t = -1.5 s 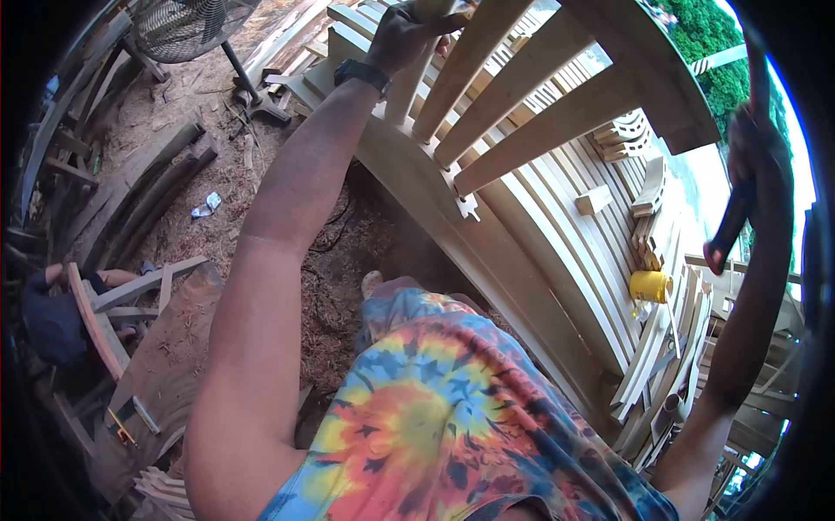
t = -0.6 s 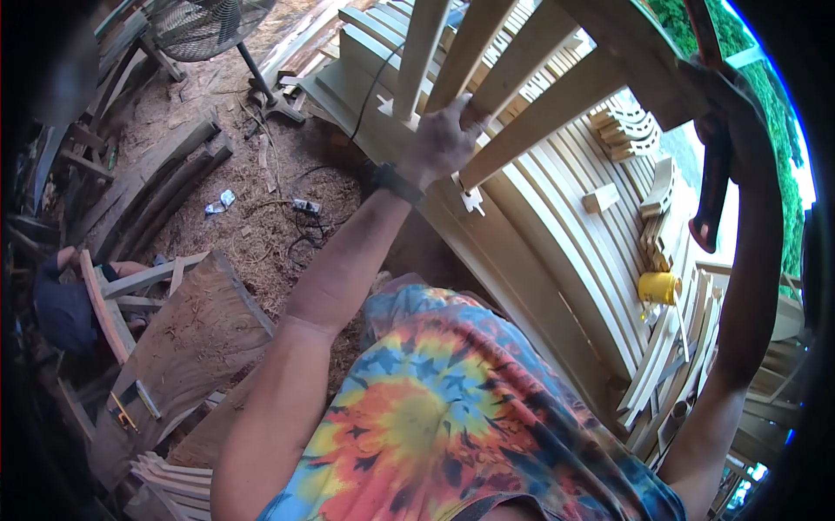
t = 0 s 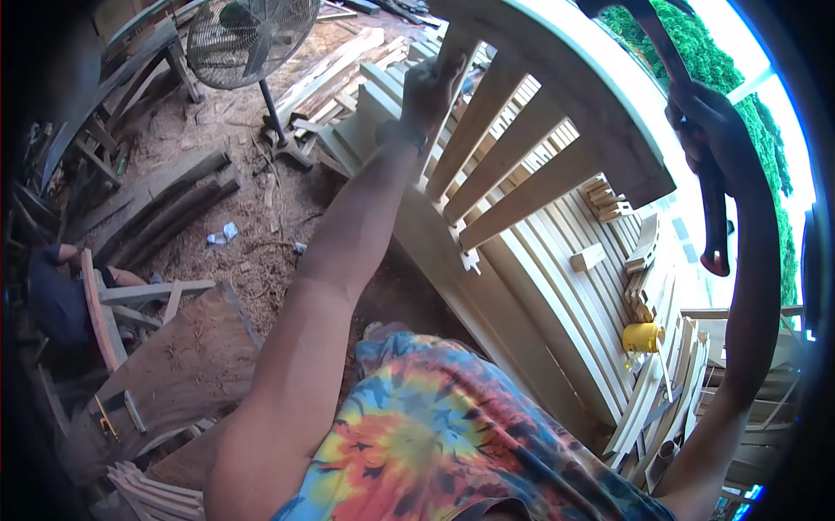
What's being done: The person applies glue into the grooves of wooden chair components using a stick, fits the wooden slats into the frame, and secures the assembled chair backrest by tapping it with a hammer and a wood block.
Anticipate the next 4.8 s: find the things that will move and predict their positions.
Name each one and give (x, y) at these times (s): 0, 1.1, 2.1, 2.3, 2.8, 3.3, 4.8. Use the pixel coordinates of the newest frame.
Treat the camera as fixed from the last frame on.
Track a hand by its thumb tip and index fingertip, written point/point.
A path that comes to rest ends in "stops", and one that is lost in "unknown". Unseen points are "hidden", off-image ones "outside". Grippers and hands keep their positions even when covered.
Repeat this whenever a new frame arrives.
slatted wooden chair backrest: (511, 146) (510, 142) (506, 150) (505, 153) (505, 150) (509, 145) (522, 130)
claw hammer with orange and black handle: (686, 98) (707, 71) (693, 109) (692, 117) (724, 164) (745, 195) (631, 187)
left hand: (462, 62)/(460, 78) (467, 63)/(455, 62) (489, 139)/(470, 118) (484, 142)/(460, 118) (482, 144)/(457, 118) (484, 143)/(458, 117) (506, 186)/(471, 160)
right hand: (672, 83)/(667, 98) (598, 2)/outside (603, 15)/outside (608, 22)/outside (614, 44)/(594, 3) (632, 53)/(614, 15) (591, 152)/(596, 156)

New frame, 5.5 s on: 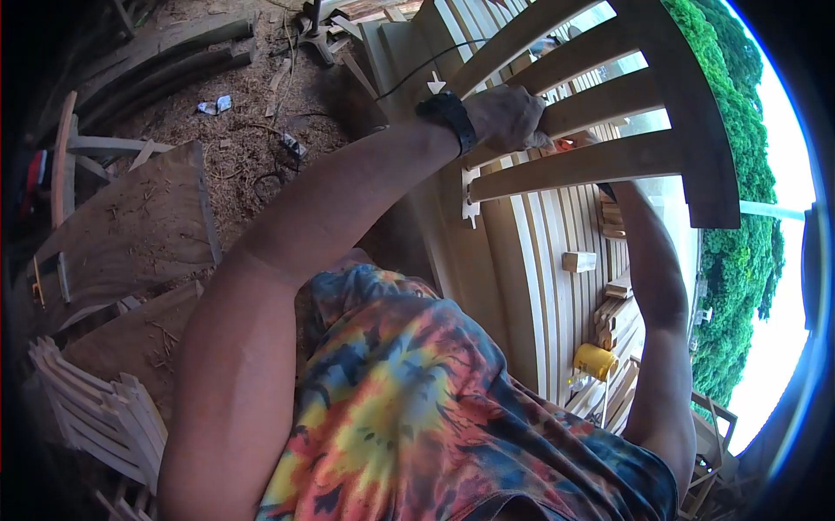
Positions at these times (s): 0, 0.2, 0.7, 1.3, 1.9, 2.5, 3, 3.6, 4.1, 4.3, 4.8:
slatted wooden chair backrest: (590, 107) (588, 107) (589, 109) (594, 108) (595, 111) (588, 114) (551, 123) (566, 115) (575, 114) stops
claw hammer with orange and black handle: (587, 141) (575, 143) (574, 145) (721, 130) (777, 186) (766, 208) (752, 297) (760, 278) (790, 217) (779, 201) (725, 251)
left hand: (551, 148)/(529, 115) (548, 148)/(528, 116) (551, 149)/(527, 117) (553, 152)/(524, 113) (552, 151)/(526, 117) (539, 149)/(517, 117) (515, 209)/(492, 187) (508, 204)/(494, 185) (512, 207)/(483, 179) (512, 208)/(481, 180) (510, 205)/(489, 184)
right hand: (562, 151)/(556, 137) (565, 149)/(558, 138) (564, 149)/(557, 139) (702, 168)/(707, 151) unknown

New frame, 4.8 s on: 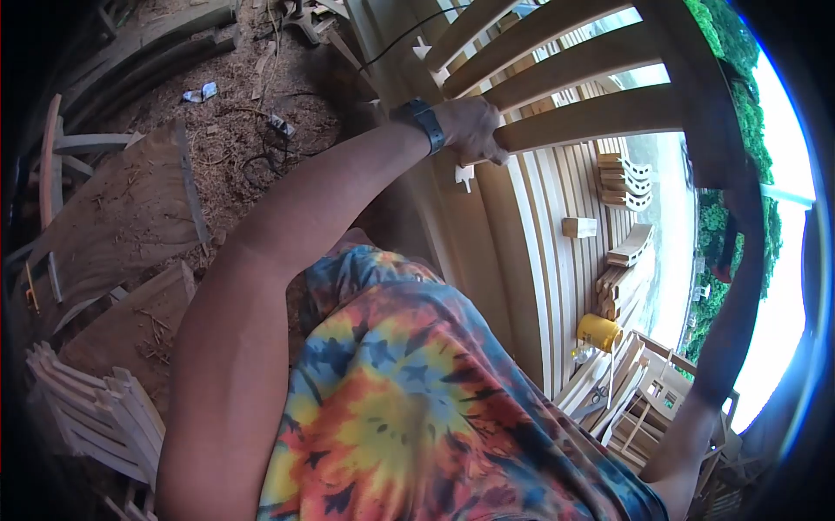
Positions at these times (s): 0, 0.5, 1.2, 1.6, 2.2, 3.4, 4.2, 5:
slatted wooden chair backrest: (571, 70) (574, 63) (570, 69) (573, 67) (577, 70) (554, 74) (549, 61) (527, 72)
claw hammer with orange and black handle: (731, 215) (579, 144) (564, 147) (569, 151) (760, 214) hidden (632, 233) (544, 227)
left hand: (506, 162)/(482, 143) (527, 155)/(509, 127) (526, 162)/(505, 133) (528, 164)/(503, 134) (524, 164)/(500, 125) (520, 161)/(501, 131) (521, 170)/(498, 135) (463, 182)/(460, 152)
right hand: (715, 162)/(716, 145) (562, 149)/(564, 134) (553, 163)/(564, 152) (559, 171)/(566, 152) (754, 176)/(763, 161) unknown

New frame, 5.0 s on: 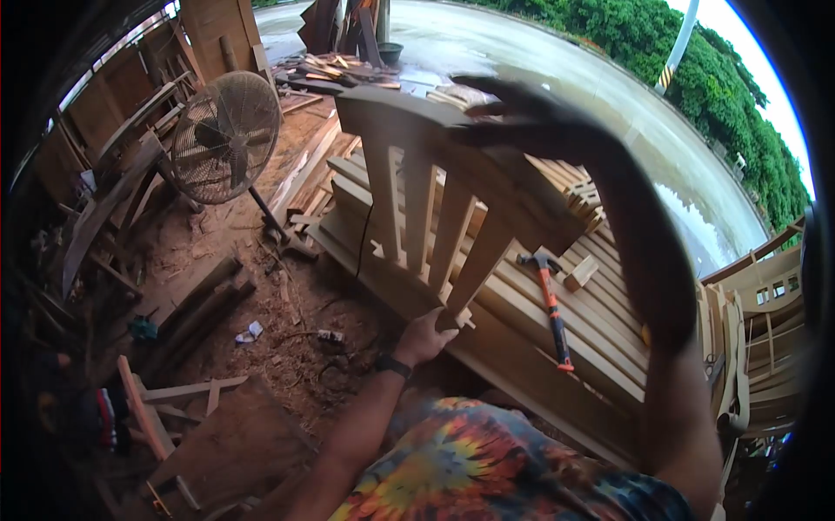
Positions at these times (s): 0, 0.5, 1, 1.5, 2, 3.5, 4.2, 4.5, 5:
slatted wooden chair backrest: (444, 219) (486, 242) (547, 285) (413, 224) (459, 224) (471, 221) (455, 210) (447, 200) (452, 203)
claw hammer with orange and black handle: (552, 307) (552, 307) (552, 307) (552, 307) (552, 307) (552, 307) (554, 306) (614, 263) (658, 11)
small wood block: (581, 274) (581, 274) (581, 274) (581, 274) (581, 274) (468, 89) (446, 89) stops
left hand: (457, 329)/(446, 308) (411, 303)/(427, 308) (422, 289)/(423, 287) (378, 82)/(352, 81) (496, 133)/(473, 95) (436, 97)/(439, 33) (411, 91)/(440, 70) (414, 107)/(437, 74) (411, 103)/(432, 78)
right hand: (459, 133)/(465, 83) (531, 206)/(524, 138) (671, 306)/(681, 224) (503, 322)/(496, 314) (525, 315)/(518, 317) (480, 106)/(458, 57) (551, 323)/(562, 316) (606, 281)/(608, 276) (649, 110)/(642, 127)

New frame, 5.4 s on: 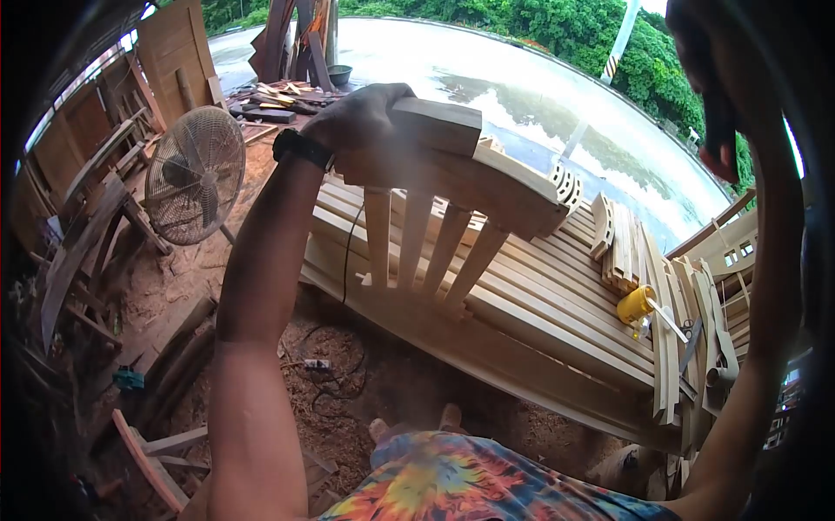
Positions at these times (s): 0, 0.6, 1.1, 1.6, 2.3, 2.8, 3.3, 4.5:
claw hammer with orange and black handle: (705, 65) (658, 91) (675, 83) (618, 127) (719, 113) (602, 120) (552, 117) (586, 136)
small wood block: (434, 126) (434, 130) (467, 142) (469, 142) (472, 144) (437, 136) (424, 136) (460, 140)
left hand: (385, 128)/(415, 109) (407, 146)/(411, 120) (416, 142)/(443, 128) (442, 155)/(447, 129) (443, 160)/(449, 130) (412, 153)/(416, 119) (399, 155)/(402, 122) (434, 157)/(438, 129)
right hand: (640, 36)/(635, 52) (611, 93)/(613, 109) (672, 100)/(670, 113) (635, 156)/(641, 158) (664, 96)/(665, 93) (615, 144)/(616, 151) (565, 139)/(563, 123) (601, 142)/(610, 140)

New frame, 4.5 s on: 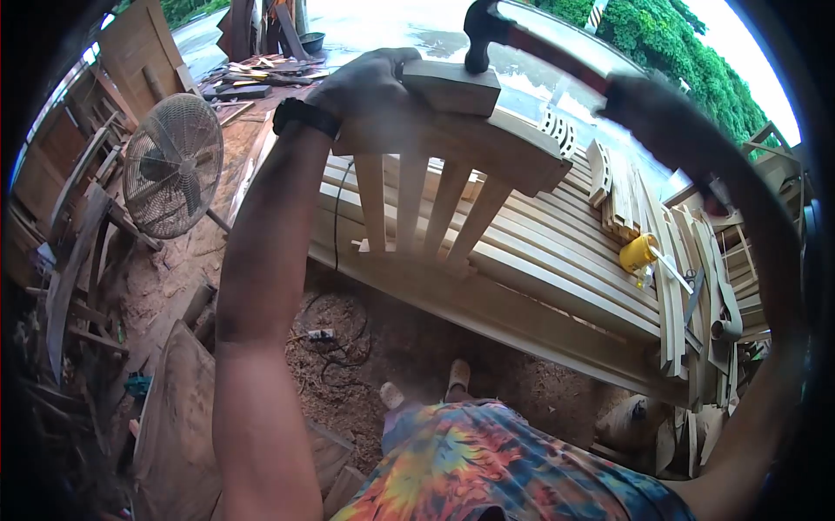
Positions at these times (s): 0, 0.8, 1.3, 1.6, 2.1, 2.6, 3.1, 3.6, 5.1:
slatted wooden chair backrest: (432, 189) hidden hidden hidden (434, 191) (432, 190) (435, 192) (435, 192) (469, 158)
claw hammer with orange and black handle: (590, 81) hidden hidden hidden (667, 172) (647, 65) (602, 224) (587, 270) (587, 270)
small wood block: (450, 89) hidden hidden hidden (426, 84) (437, 83) (385, 40) (495, 296) (621, 250)

